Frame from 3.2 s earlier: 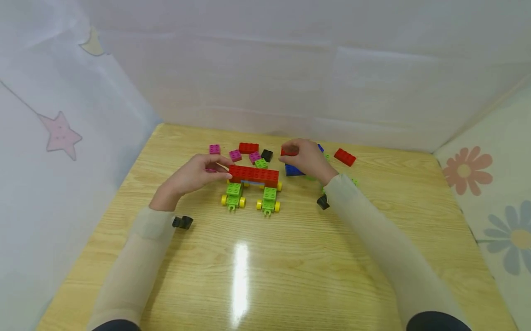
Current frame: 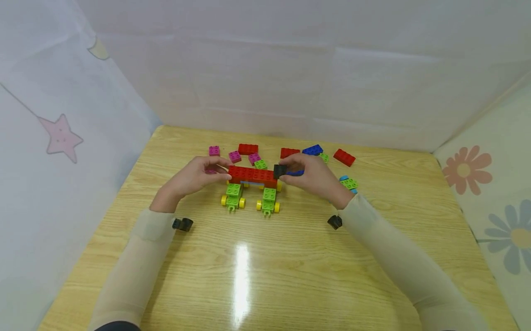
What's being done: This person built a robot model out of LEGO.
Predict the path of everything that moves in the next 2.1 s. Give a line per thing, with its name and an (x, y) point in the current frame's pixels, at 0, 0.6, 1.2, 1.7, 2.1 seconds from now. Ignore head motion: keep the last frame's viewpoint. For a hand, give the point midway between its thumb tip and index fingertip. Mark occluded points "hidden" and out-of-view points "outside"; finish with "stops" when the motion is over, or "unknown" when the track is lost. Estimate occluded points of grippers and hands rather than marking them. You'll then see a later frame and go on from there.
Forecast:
right hand: (273, 172) (272, 176) (272, 176) (275, 170) (291, 158)

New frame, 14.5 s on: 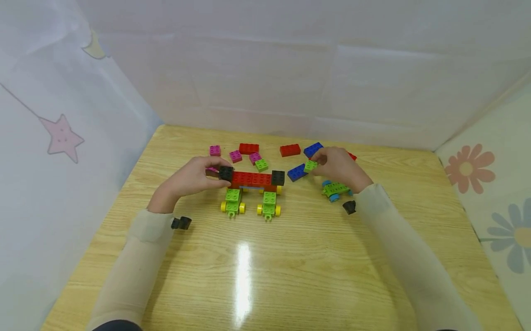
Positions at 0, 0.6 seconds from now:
lime green square brick: (310, 166) (289, 159)
right hand: (304, 168) (281, 160)

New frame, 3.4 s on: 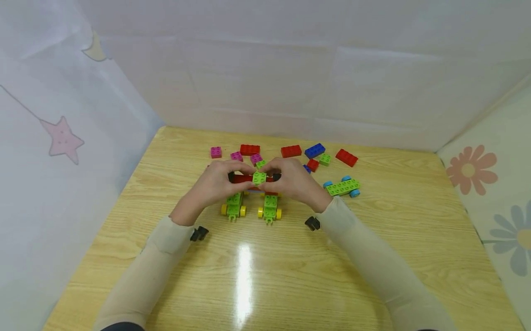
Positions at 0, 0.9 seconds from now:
left hand: (248, 180) (236, 168)

